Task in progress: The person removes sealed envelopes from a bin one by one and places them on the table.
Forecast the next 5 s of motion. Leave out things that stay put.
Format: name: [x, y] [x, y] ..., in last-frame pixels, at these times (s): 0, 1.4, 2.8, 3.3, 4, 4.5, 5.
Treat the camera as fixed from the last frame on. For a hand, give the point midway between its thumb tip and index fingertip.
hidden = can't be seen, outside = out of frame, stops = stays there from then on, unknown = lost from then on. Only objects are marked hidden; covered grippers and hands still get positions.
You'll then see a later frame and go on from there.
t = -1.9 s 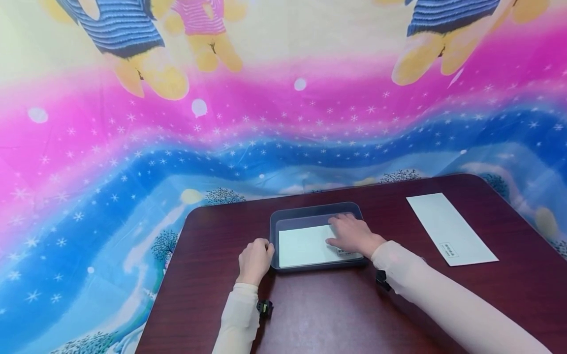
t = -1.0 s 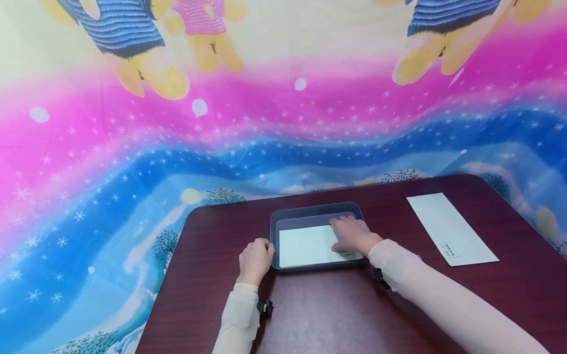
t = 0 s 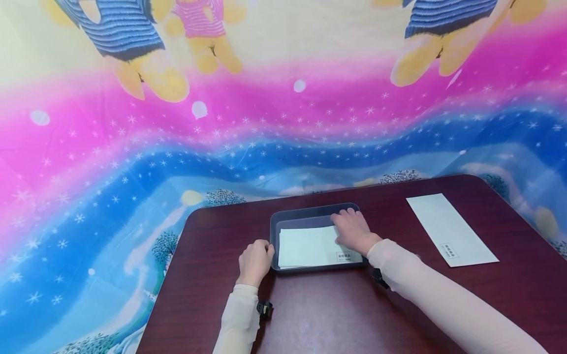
white envelope: [319, 246] [318, 243] [317, 241] [317, 239] [318, 237] [320, 235] [323, 232]
right hand: [336, 231] [338, 227] [337, 222] [337, 221] [338, 219] [339, 216] [342, 215]

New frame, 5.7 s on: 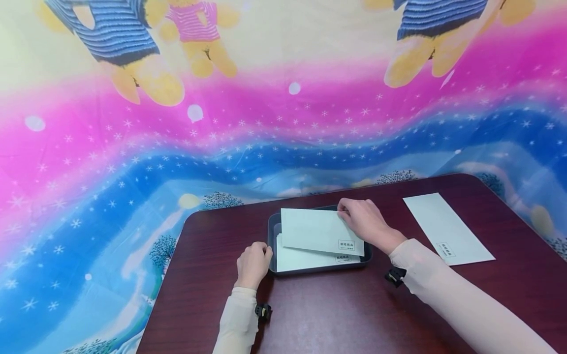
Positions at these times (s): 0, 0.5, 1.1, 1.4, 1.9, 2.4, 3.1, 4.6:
white envelope: [322, 231] [324, 227] [327, 222] [330, 220] [335, 218] [341, 218] [350, 215] [383, 210]
right hand: [342, 214] [345, 211] [351, 208] [355, 207] [360, 206] [368, 206] [377, 206] [416, 206]

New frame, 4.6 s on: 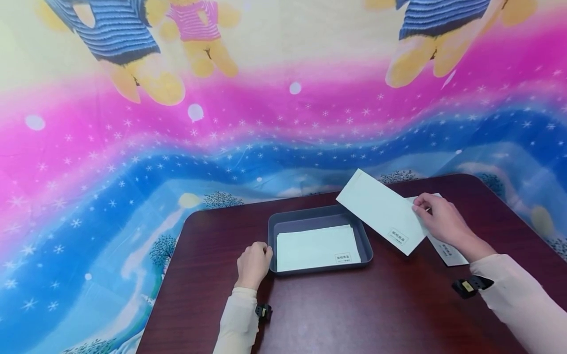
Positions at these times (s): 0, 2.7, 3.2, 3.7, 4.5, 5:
white envelope: [384, 210] hidden [446, 229] stops

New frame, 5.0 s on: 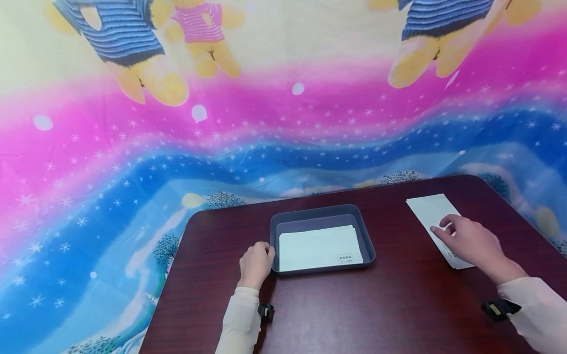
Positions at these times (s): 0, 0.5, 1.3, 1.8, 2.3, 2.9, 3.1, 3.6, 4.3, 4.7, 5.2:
right hand: [441, 229] [415, 229] [387, 228] [371, 229] [356, 230] [343, 232] [342, 232] [338, 233] [334, 236] [333, 241] [335, 242]

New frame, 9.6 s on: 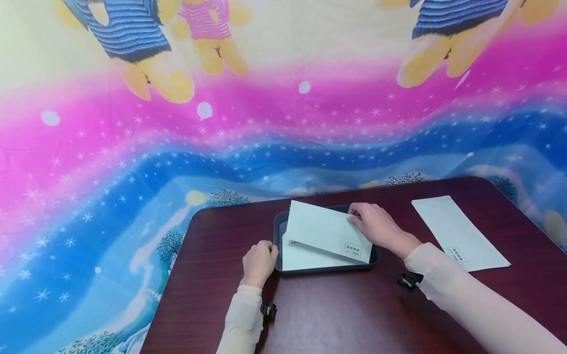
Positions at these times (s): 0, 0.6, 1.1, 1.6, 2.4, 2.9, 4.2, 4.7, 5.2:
white envelope: [330, 231] [337, 219] [351, 209] [363, 205] [391, 208] [402, 217] [403, 233] stops
right hand: [352, 219] [364, 214] [381, 205] [395, 204] [421, 208] [426, 216] [433, 247] [433, 252] [431, 254]

